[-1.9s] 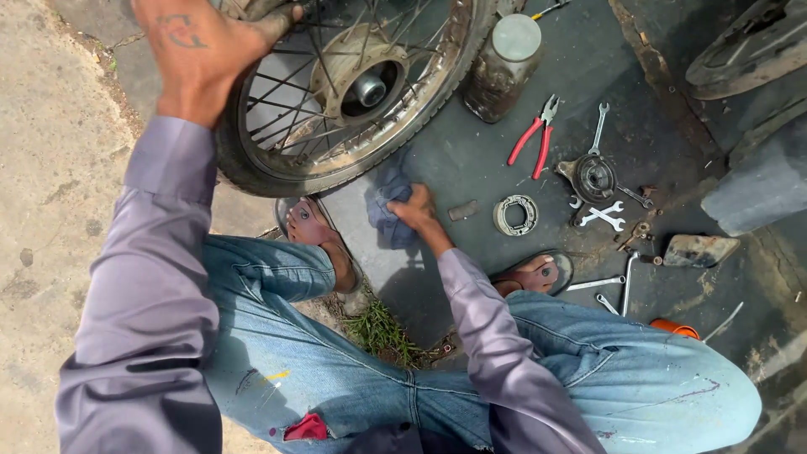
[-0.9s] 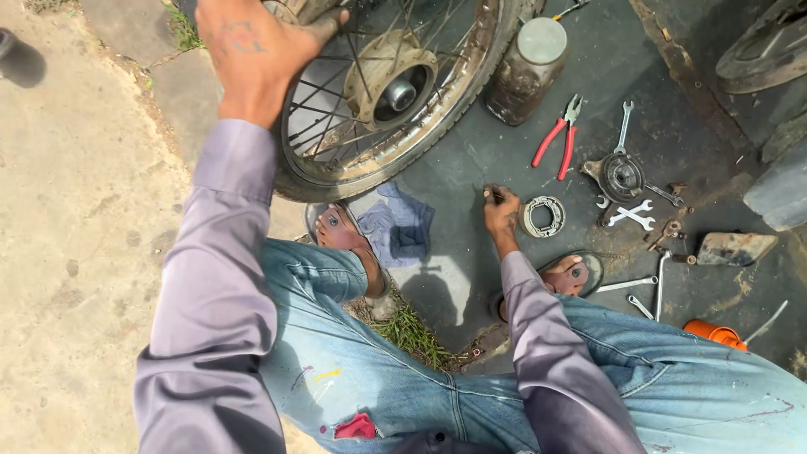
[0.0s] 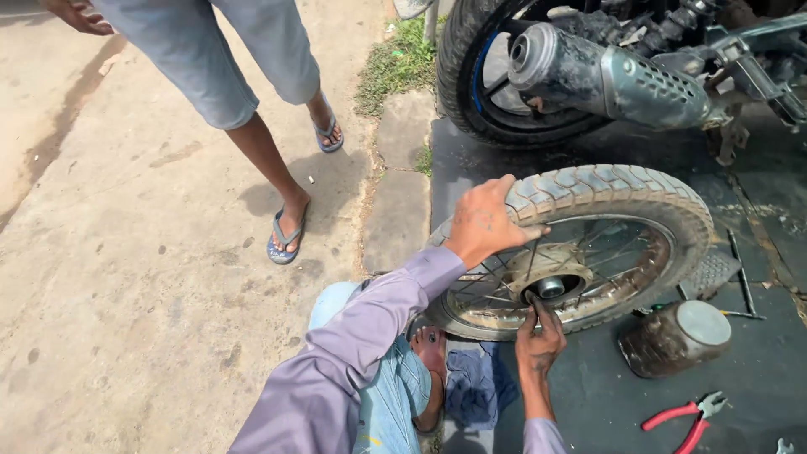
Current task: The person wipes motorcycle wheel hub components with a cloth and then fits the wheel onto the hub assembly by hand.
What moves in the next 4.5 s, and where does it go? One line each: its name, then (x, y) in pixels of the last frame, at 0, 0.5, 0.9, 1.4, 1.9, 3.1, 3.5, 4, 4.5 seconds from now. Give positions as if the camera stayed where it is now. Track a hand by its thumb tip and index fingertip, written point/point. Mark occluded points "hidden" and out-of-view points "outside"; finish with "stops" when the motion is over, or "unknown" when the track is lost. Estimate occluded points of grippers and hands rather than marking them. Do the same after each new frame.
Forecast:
left hand: (545, 232)/(512, 181) (555, 247)/(525, 195) (548, 240)/(525, 190) (548, 245)/(525, 186) (547, 244)/(520, 183) (539, 246)/(513, 189) (541, 246)/(520, 186) (539, 244)/(517, 191) (542, 247)/(518, 192)
right hand: (534, 308)/(536, 295) (530, 332)/(531, 307) (499, 322)/(529, 292) (501, 315)/(530, 288) (507, 328)/(528, 288) (516, 333)/(528, 291) (520, 329)/(529, 291) (517, 342)/(531, 296) (496, 329)/(521, 291)

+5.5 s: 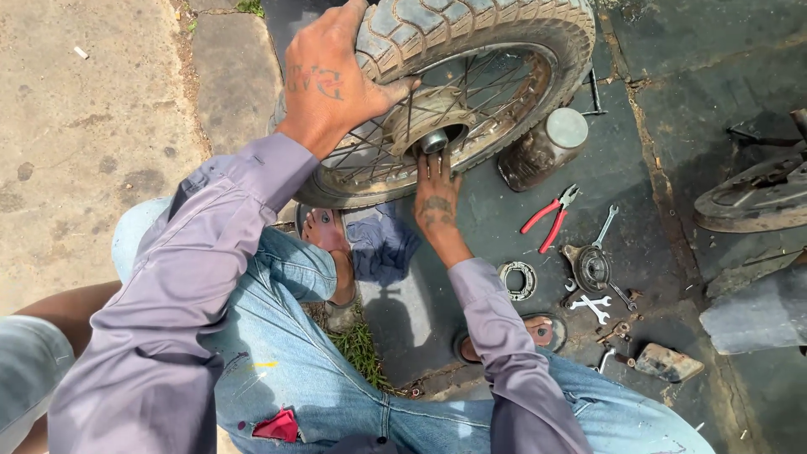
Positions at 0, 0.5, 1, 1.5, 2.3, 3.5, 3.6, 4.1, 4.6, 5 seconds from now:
left hand: (412, 84)/(368, 1) (410, 84)/(370, 8) (401, 92)/(368, 17) (416, 91)/(366, 12) (400, 86)/(356, 3) (408, 88)/(363, 10) (408, 90)/(363, 12) (398, 84)/(352, 0) stops
right hand: (405, 202)/(418, 152) (383, 194)/(413, 148) (415, 206)/(416, 155) (401, 190)/(416, 143) (407, 190)/(410, 140) (391, 196)/(413, 148) (383, 189)/(410, 143) (406, 190)/(413, 148) (395, 185)/(410, 138) (398, 184)/(414, 143)

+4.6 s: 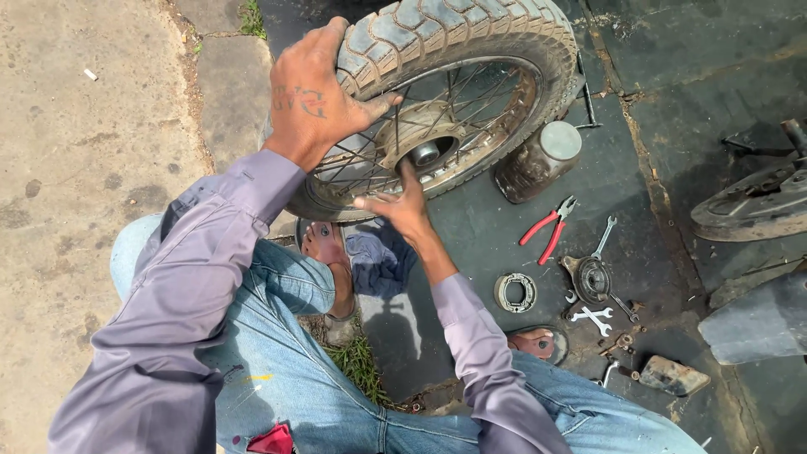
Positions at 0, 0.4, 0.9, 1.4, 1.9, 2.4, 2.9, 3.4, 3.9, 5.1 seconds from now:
left hand: (395, 99)/(346, 20) (401, 104)/(350, 19) (388, 99)/(348, 13) (397, 102)/(350, 19) (391, 99)/(353, 17) (394, 101)/(353, 17) (400, 102)/(363, 22) (398, 105)/(352, 20) (399, 96)/(364, 14) (390, 101)/(342, 15)
right hand: (391, 195)/(406, 149) (394, 194)/(410, 153) (405, 193)/(406, 147) (397, 201)/(412, 159) (401, 196)/(405, 150) (381, 214)/(407, 161) (377, 199)/(406, 157) (416, 208)/(419, 160) (394, 198)/(406, 148) (407, 196)/(411, 154)

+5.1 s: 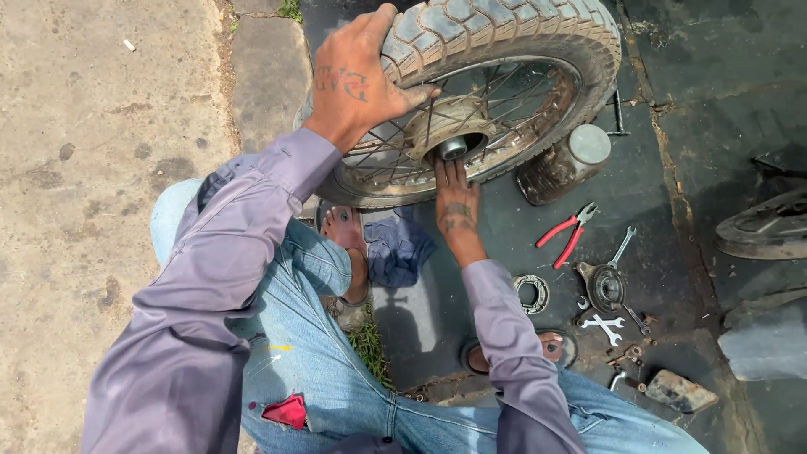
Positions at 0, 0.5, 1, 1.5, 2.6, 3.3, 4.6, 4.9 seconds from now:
left hand: (434, 92)/(397, 4) (444, 91)/(417, 20) (443, 89)/(416, 17) (446, 87)/(410, 2) (439, 95)/(398, 8) (434, 95)/(400, 12) (430, 95)/(397, 12) (436, 115)/(405, 7)
right hand: (435, 190)/(442, 148) (421, 190)/(441, 151) (423, 196)/(435, 151) (425, 203)/(442, 152) (403, 196)/(429, 153) (406, 205)/(428, 154) (409, 192)/(427, 147) (411, 188)/(435, 155)

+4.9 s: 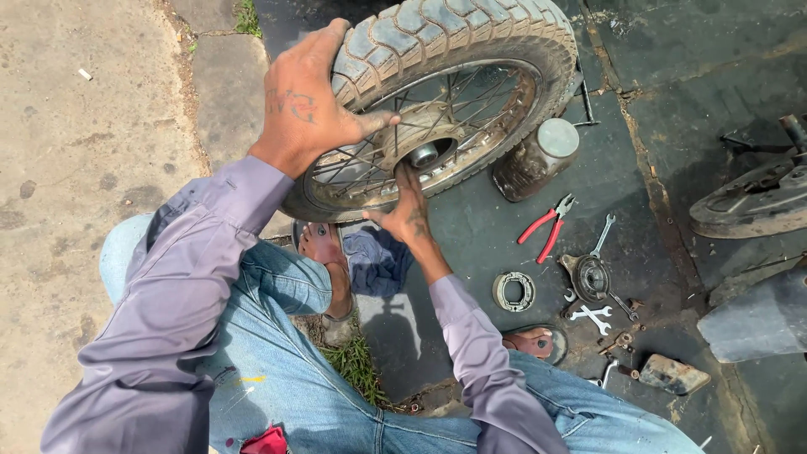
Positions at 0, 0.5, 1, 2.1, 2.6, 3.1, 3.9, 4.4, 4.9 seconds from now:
spoked motorcycle wheel: (426, 111) (429, 100) (446, 106) (442, 108) (413, 110) (404, 109) (415, 112) stops
left hand: (392, 124)/(346, 18) (397, 160)/(363, 36) (423, 194)/(386, 76) (399, 111)/(388, 6) (346, 136)/(329, 17) (375, 131)/(332, 13) (378, 132)/(331, 24) (367, 124)/(329, 16) (370, 128)/(337, 16)
right hand: (385, 195)/(405, 160) (387, 182)/(399, 161) (426, 162)/(426, 165) (390, 202)/(417, 156) (379, 203)/(396, 154) (393, 202)/(398, 156) (374, 207)/(393, 158) (385, 207)/(395, 157) (383, 216)/(399, 163)

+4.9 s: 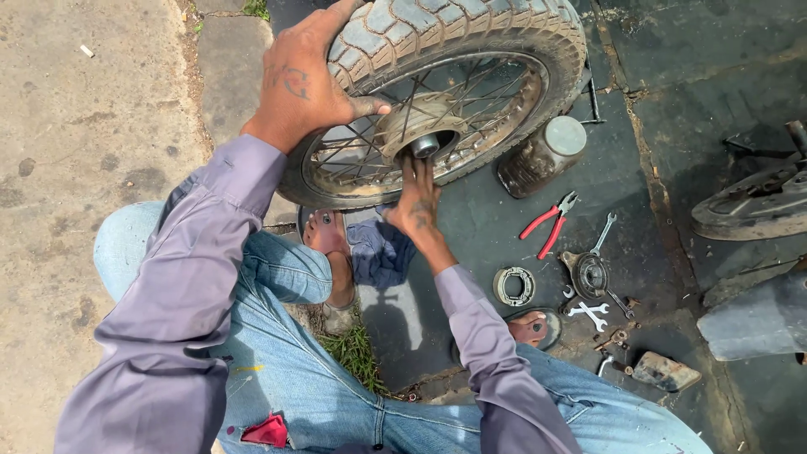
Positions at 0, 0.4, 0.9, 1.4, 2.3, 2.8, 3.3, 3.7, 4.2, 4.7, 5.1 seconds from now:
spoked motorcycle wheel: (429, 101) (441, 101) (415, 94) (428, 107) (435, 98) (439, 103) (436, 107) (431, 103) (432, 104) (431, 111) (448, 108)
left hand: (388, 116)/(362, 1) (397, 112)/(371, 5) (359, 94)/outside (354, 88)/(348, 0) (353, 82)/outside (363, 95)/(345, 1) (359, 96)/(345, 5) (359, 92)/outside (352, 95)/(342, 2) (355, 101)/(344, 10) (373, 107)/(358, 11)
right hand: (390, 207)/(408, 154) (389, 189)/(414, 145) (380, 190)/(399, 143) (390, 204)/(403, 157) (379, 194)/(400, 142) (398, 194)/(410, 151) (362, 193)/(399, 146) (367, 196)/(404, 143) (391, 204)/(415, 149) (366, 204)/(391, 152) (375, 196)/(403, 149)

